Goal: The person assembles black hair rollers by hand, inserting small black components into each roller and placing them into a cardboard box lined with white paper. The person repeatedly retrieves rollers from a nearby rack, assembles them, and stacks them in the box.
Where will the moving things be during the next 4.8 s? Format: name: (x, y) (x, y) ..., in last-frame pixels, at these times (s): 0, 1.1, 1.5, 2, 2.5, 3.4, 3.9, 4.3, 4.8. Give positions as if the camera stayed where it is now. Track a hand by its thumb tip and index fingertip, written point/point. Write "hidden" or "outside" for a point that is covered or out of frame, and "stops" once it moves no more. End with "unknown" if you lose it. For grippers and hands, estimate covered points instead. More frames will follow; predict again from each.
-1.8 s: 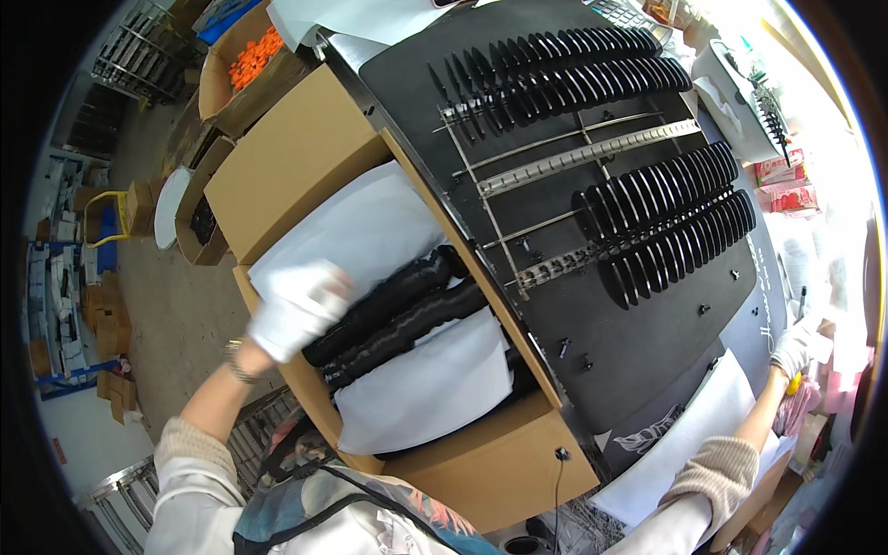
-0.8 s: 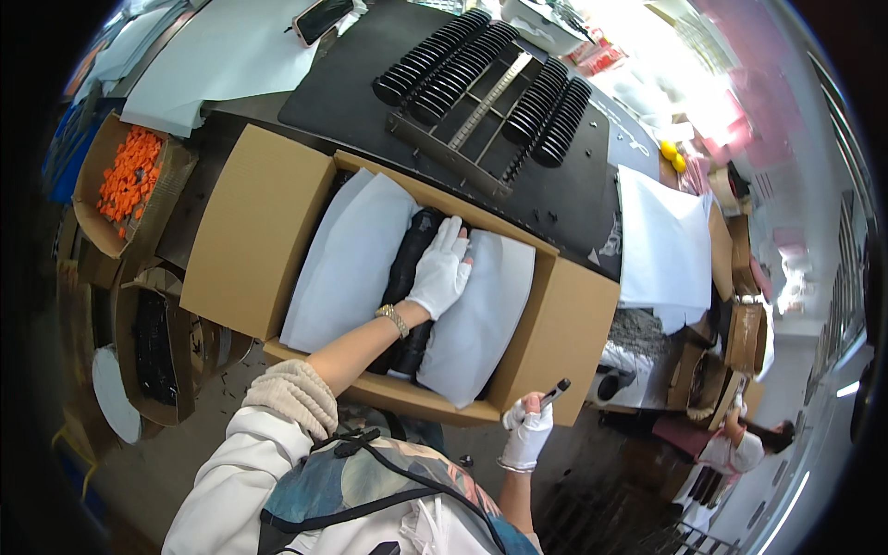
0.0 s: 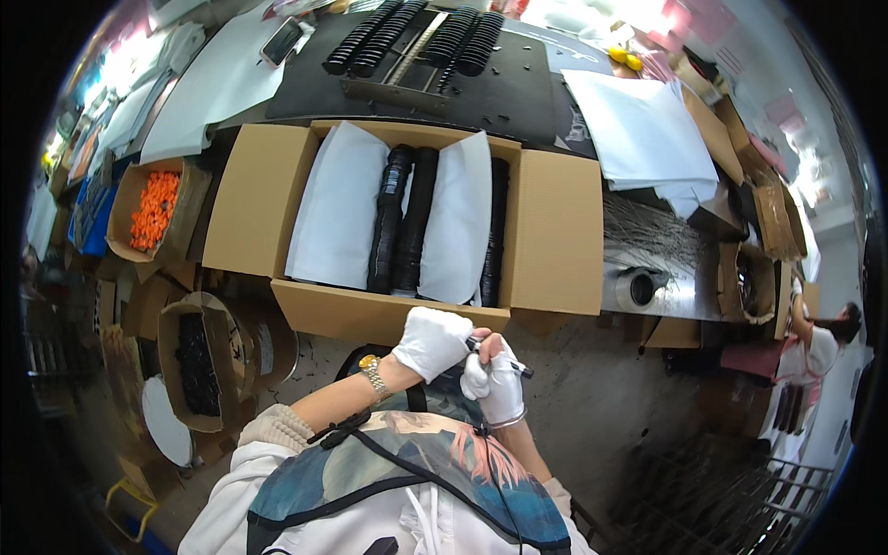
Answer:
black and silver marker pen: (497, 357) (526, 381) (544, 374) (570, 286) (564, 272) hidden hidden hidden hidden
black marker cap: (472, 344) (411, 277) (391, 255) (405, 386) (399, 369) hidden hidden hidden hidden
left hand: (470, 335)/(457, 339) (383, 244)/(374, 247) (398, 258)/(396, 259) (417, 383)/(410, 384) (417, 355)/(414, 353) (481, 316)/(480, 309) (477, 336)/(479, 302) (476, 337)/(482, 301) (466, 340)/(473, 314)
right hand: (500, 336)/(479, 352) (528, 362)/(519, 369) (557, 377)/(544, 364) (555, 270)/(560, 272) (550, 256)/(547, 256) (542, 230)/(537, 229) (502, 220)/(497, 217) (508, 220)/(501, 215) (556, 236)/(546, 226)

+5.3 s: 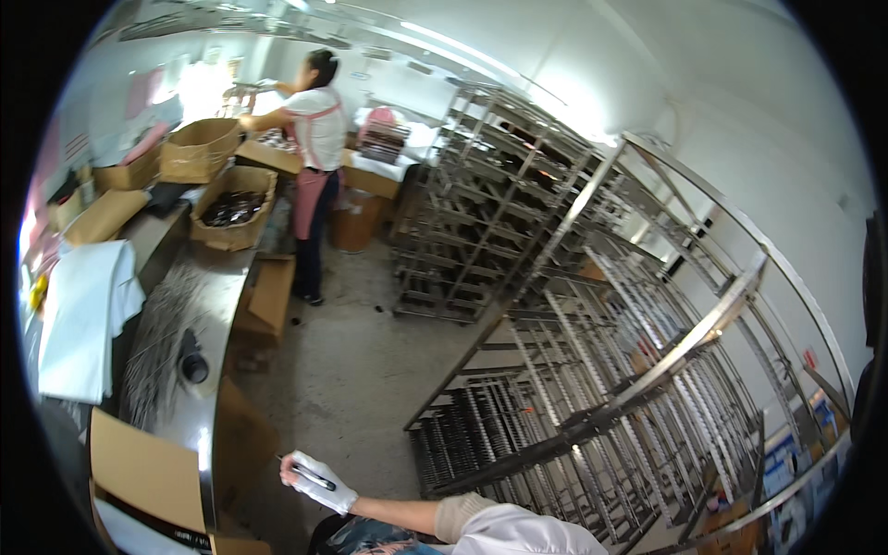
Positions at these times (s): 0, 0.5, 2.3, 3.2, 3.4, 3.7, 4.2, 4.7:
black and silver marker pen: (308, 473) (363, 505) hidden hidden hidden hidden hidden hidden
left hand: outside (284, 514)/(280, 507) outside unknown
right hand: (282, 479)/(284, 480) (342, 492)/(342, 496) unknown

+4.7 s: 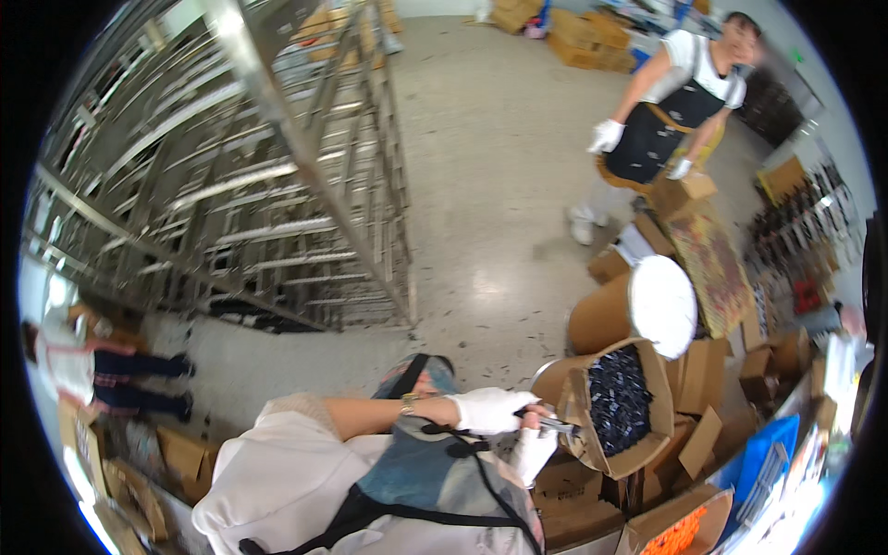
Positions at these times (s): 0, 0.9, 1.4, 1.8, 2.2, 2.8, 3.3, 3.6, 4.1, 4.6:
black and silver marker pen: (549, 422) (531, 452) (543, 446) (550, 301) (542, 226) (664, 164) (695, 154) (685, 170) (652, 194) (634, 205)
left hand: (529, 422)/(536, 410) (511, 451)/(518, 435) (525, 435)/(521, 430) (541, 306)/(534, 304) (543, 236)/(536, 237) (673, 176)/(669, 175) (701, 167)/(698, 170) (687, 177)/(681, 181) (654, 197)/(644, 188) (634, 206)/(633, 203)
right hand: (535, 413)/(530, 410) (539, 450)/(534, 444) (543, 439)/(541, 435) (544, 299)/(552, 296) (561, 249)/(558, 248) (653, 217)/(650, 220) (675, 201)/(671, 206) (658, 167)/(654, 171) (610, 225)/(602, 227) (609, 252)/(602, 255)

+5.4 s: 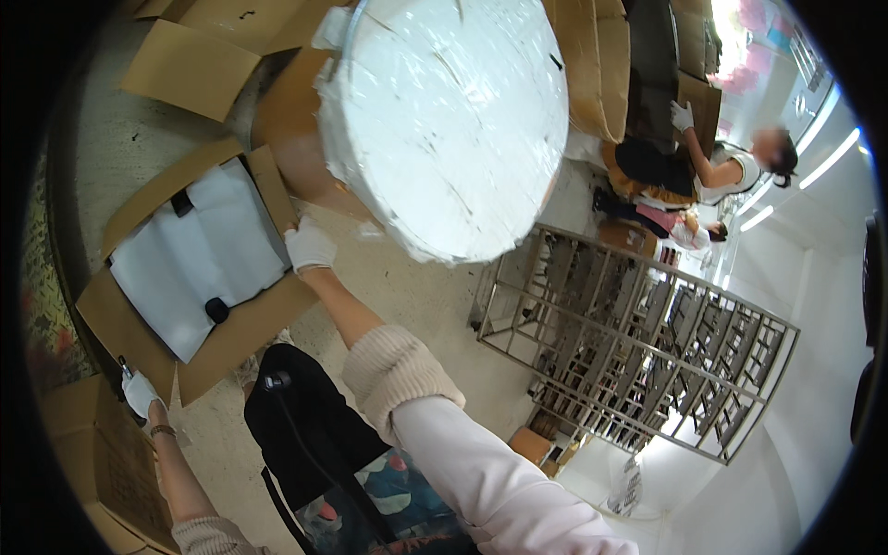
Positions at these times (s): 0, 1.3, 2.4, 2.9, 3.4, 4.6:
black and silver marker pen: (126, 369) (144, 361) (153, 373) (163, 431) outside (715, 497)
small open cardboard box with paper-covered black parts: (197, 261) (197, 264) (196, 289) (201, 336) (247, 486) (670, 416)
left hand: (131, 365)/(129, 365) (147, 356)/(144, 367) (156, 375)/(158, 385) (169, 431)/(173, 444) outside (678, 510)/(701, 547)
right hand: (291, 228)/(303, 226) (296, 233)/(315, 236) (293, 245)/(314, 241) (319, 280)/(349, 271) (427, 395)/(454, 371) (658, 445)/(644, 454)

